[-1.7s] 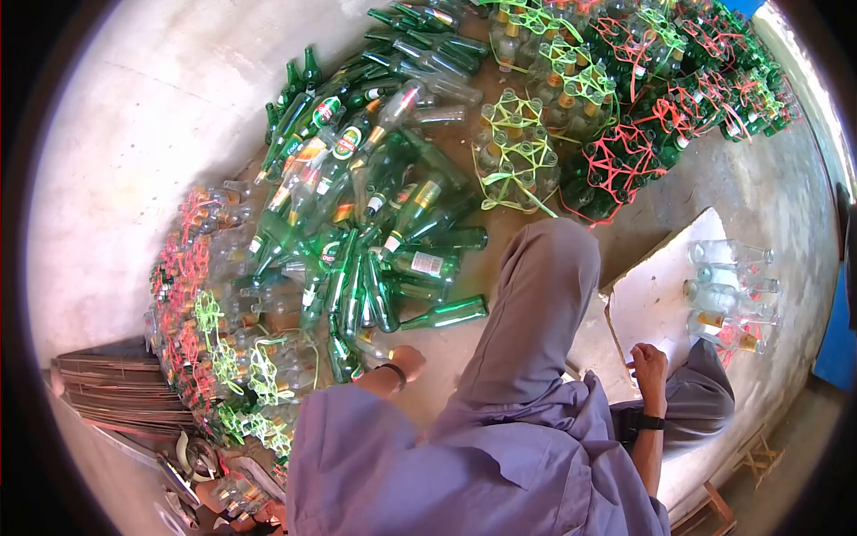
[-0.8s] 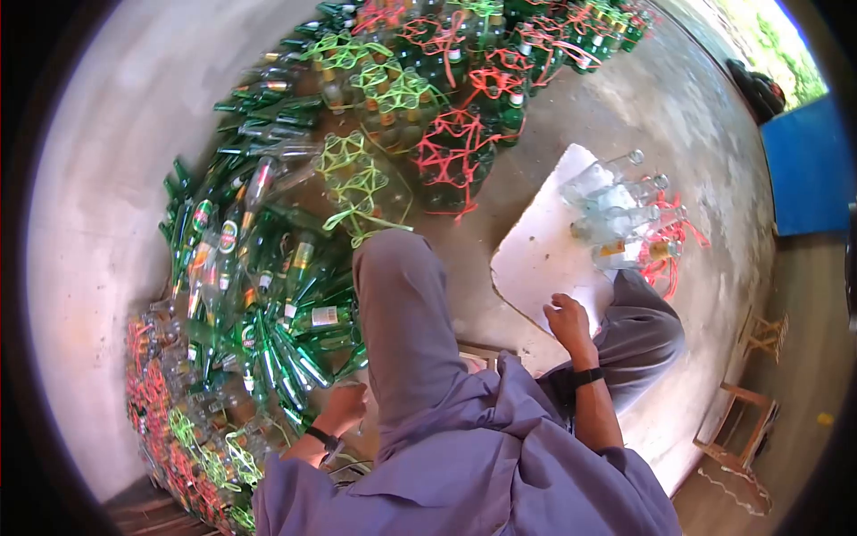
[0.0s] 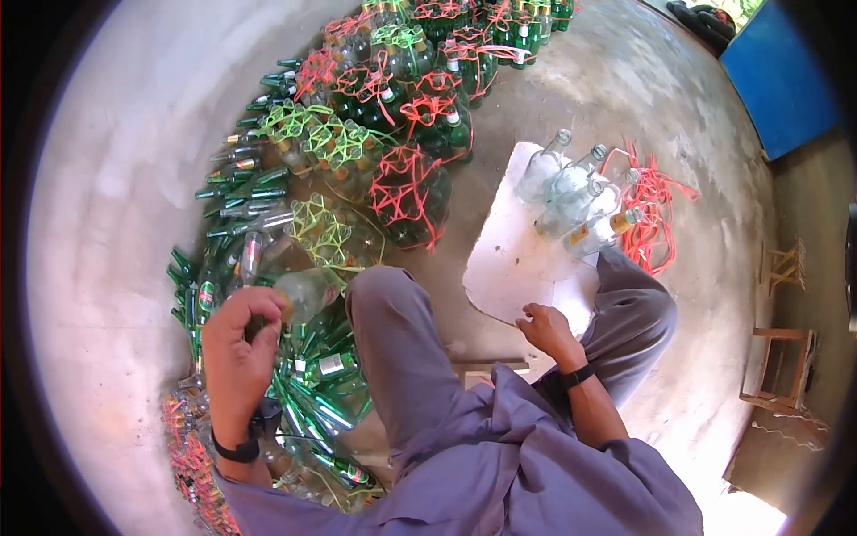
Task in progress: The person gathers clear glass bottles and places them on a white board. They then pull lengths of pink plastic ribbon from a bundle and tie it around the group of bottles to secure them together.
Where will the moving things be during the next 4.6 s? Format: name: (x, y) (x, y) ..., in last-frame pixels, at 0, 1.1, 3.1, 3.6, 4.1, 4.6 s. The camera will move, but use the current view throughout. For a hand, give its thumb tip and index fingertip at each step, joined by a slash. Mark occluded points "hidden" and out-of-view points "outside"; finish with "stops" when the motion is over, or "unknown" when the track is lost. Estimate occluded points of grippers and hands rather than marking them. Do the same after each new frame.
clear bottle with yellow label and gold neck: (301, 295) (532, 198) stops
left hand: (270, 326)/(272, 315) (546, 174)/(547, 167) (418, 262)/(417, 257) (374, 278)/(373, 268) (373, 302)/(369, 281) (354, 340)/(350, 332)

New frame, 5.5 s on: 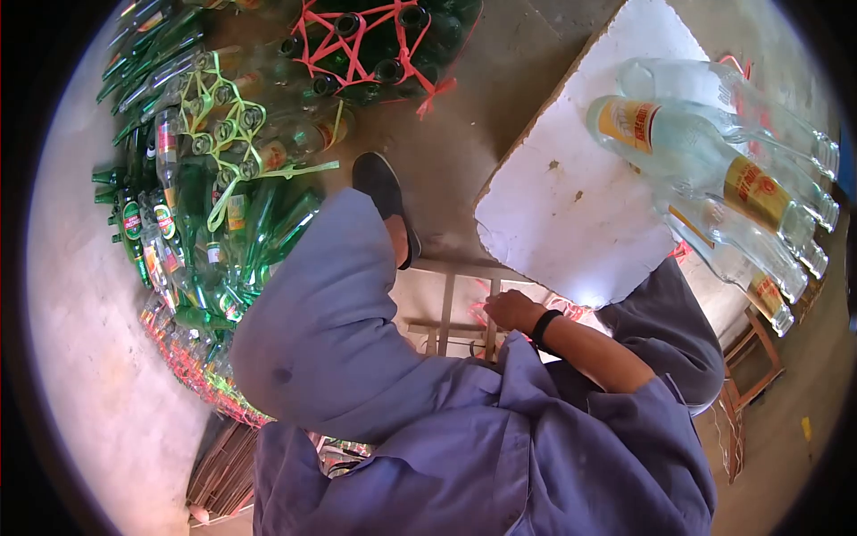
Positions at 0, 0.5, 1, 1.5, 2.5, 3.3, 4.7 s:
small wooden stool: (463, 306) (454, 316) (477, 320) (483, 323) (419, 350) stops
plain clear glass bottle: hidden hidden hidden hidden (342, 350) (330, 342) (358, 308)
left hand: (354, 316)/(355, 303) (392, 336)/(394, 327) (422, 340)/(423, 328) (452, 347)/(454, 338) (391, 380)/(395, 381) (335, 329)/(344, 329) (330, 320)/(330, 319)
right hand: (497, 319)/(495, 313) (491, 322)/(492, 305) (506, 341)/(499, 319) (508, 353)/(502, 326) (512, 312)/(511, 293) (514, 319)/(519, 312) (522, 308)/(524, 294)

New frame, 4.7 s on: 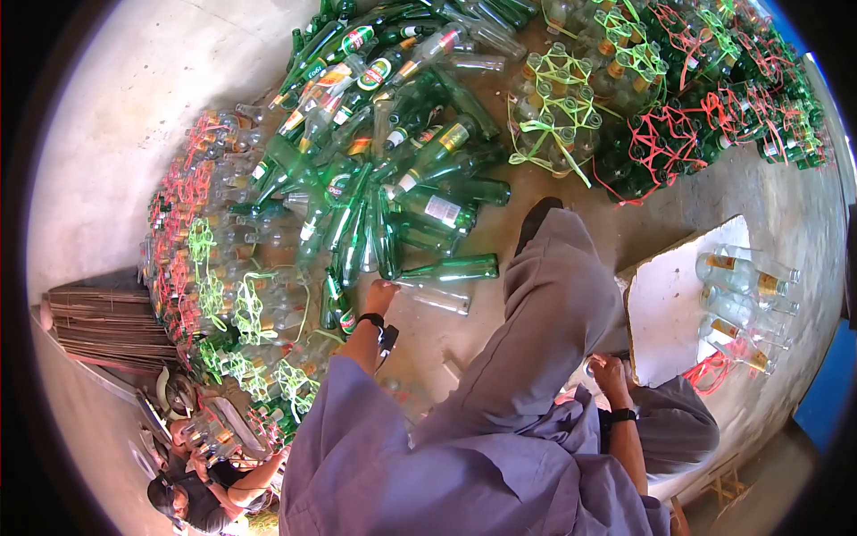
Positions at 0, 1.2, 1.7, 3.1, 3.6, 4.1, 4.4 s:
plain clear glass bottle: (435, 296) (482, 296) hidden (717, 364) (713, 357) stops
left hand: (398, 287)/(392, 288) (493, 307)/(496, 298) (496, 325)/(501, 316) (404, 374)/(407, 366) (464, 333)/(463, 328) (429, 306)/(423, 302) (382, 263)/(370, 256)
right hand: (594, 363)/(593, 357) (550, 343)/(547, 336) (545, 320)/(545, 313) (734, 379)/(728, 383) (737, 371)/(730, 375) (724, 400)/(727, 395) (722, 412)/(727, 407)

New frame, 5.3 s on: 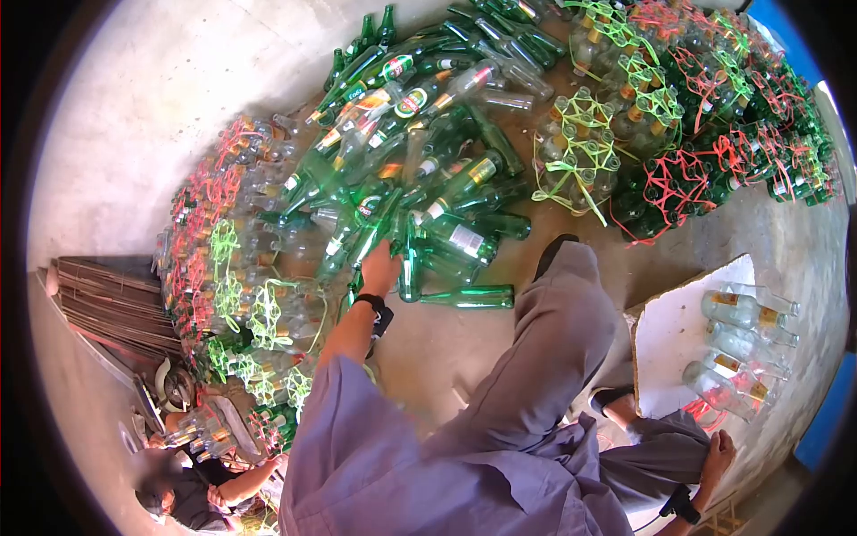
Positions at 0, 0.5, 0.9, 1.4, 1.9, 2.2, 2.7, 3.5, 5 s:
green glass bottle: (379, 252) (368, 310) stops
green glass bottle: (410, 261) (410, 261) (410, 261) (410, 261) (411, 237) (425, 274) (436, 287) (452, 299) (452, 299)
green glass bottle: (446, 269) (446, 269) (449, 273) (449, 296) (440, 332) stops
green bottle with white barcode label: (462, 239) (462, 239) (462, 239) (462, 239) (462, 239) (462, 239) (462, 239) (459, 255) (459, 275)
left hand: (400, 258)/(389, 250) (431, 303)/(422, 290) (455, 303)/(446, 290) (446, 294)/(438, 283) (421, 253)/(400, 236) (435, 273)/(423, 255) (450, 292)/(454, 275) (453, 265)/(462, 240) (425, 242)/(413, 218)

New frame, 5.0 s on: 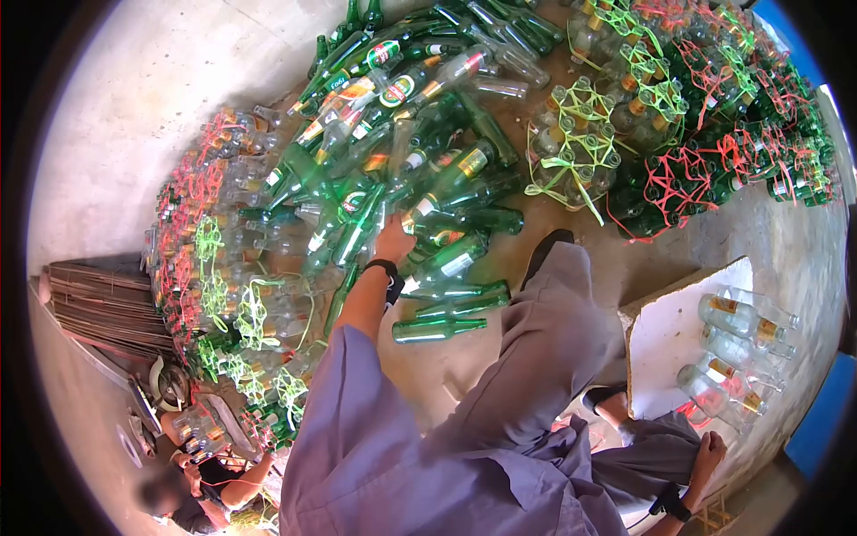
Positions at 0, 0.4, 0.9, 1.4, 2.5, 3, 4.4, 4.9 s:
clear bottle with gold neck foil: hidden hidden (461, 211) (445, 225) (405, 254) (423, 251) (723, 367) (725, 374)
left hand: (413, 238)/(400, 212) (423, 240)/(413, 229) (428, 252)/(417, 245) (412, 265)/(402, 263) (381, 260)/(370, 260) (403, 259)/(390, 254) (751, 396)/(755, 386) (748, 409)/(762, 391)
right hand: (709, 434)/(712, 432) (708, 435)/(712, 433) (708, 437)/(711, 435) (708, 436)/(710, 434) (709, 446)/(713, 440) (707, 456)/(712, 449) (710, 465)/(717, 460) (712, 465)/(718, 460)

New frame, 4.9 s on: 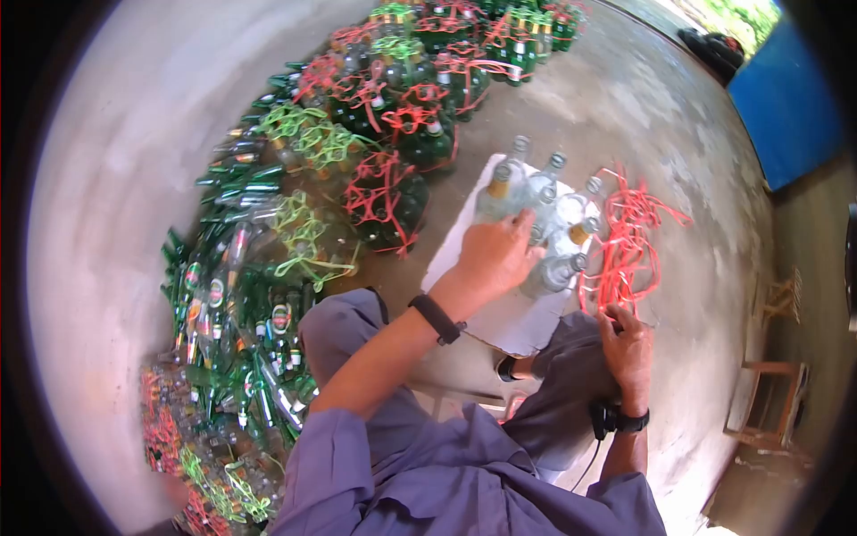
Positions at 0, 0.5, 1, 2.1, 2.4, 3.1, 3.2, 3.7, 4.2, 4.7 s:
plain clear glass bottle: (271, 394) (271, 394) (271, 394) (277, 392) (282, 420) (265, 380) (264, 359) (386, 249) (482, 241) (484, 238)
left hand: (537, 251)/(529, 223) (281, 355)/(280, 353) (273, 389)/(262, 378) (276, 394)/(273, 387) (275, 422)/(267, 417) (245, 387)/(236, 382) (242, 370)/(232, 362) (371, 237)/(366, 221) (484, 233)/(480, 217) (495, 231)/(490, 204)
right hand: (602, 319)/(611, 307) (599, 312)/(603, 303) (587, 302)/(595, 295) (583, 303)/(591, 297) (582, 307)/(590, 299) (590, 319)/(597, 310) (593, 320)/(599, 310) (603, 323)/(612, 311) (608, 319)/(614, 310) (607, 317)/(613, 308)

